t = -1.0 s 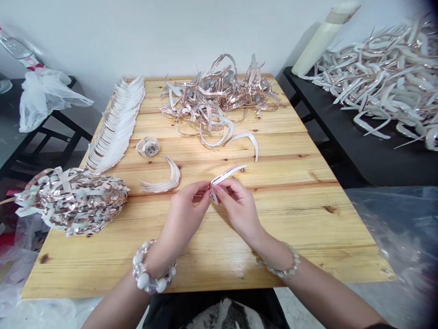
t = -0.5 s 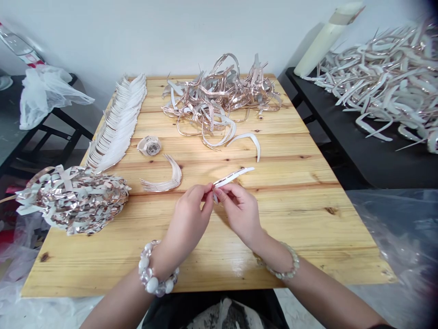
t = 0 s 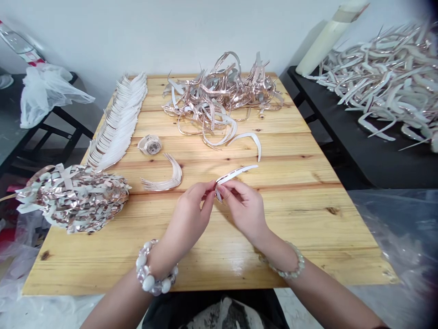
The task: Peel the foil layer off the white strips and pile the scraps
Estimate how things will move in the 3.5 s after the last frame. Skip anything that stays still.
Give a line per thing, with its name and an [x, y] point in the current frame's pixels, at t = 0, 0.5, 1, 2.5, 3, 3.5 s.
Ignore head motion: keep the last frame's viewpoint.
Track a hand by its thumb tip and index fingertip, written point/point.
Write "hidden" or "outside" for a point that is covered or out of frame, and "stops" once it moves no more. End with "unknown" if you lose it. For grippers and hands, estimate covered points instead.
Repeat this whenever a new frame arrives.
white strip with rose-gold foil: [235, 174] [233, 175] [231, 175] [237, 184] [234, 179] [234, 184]
left hand: [214, 193]/[217, 186] [213, 190]/[217, 188] [212, 190]/[215, 183] [209, 194]/[210, 195] [210, 191]/[211, 191] [208, 194]/[208, 201]
right hand: [220, 188]/[216, 192] [217, 189]/[213, 192] [225, 181]/[219, 183] [216, 195]/[210, 197] [217, 191]/[212, 195] [215, 195]/[209, 198]

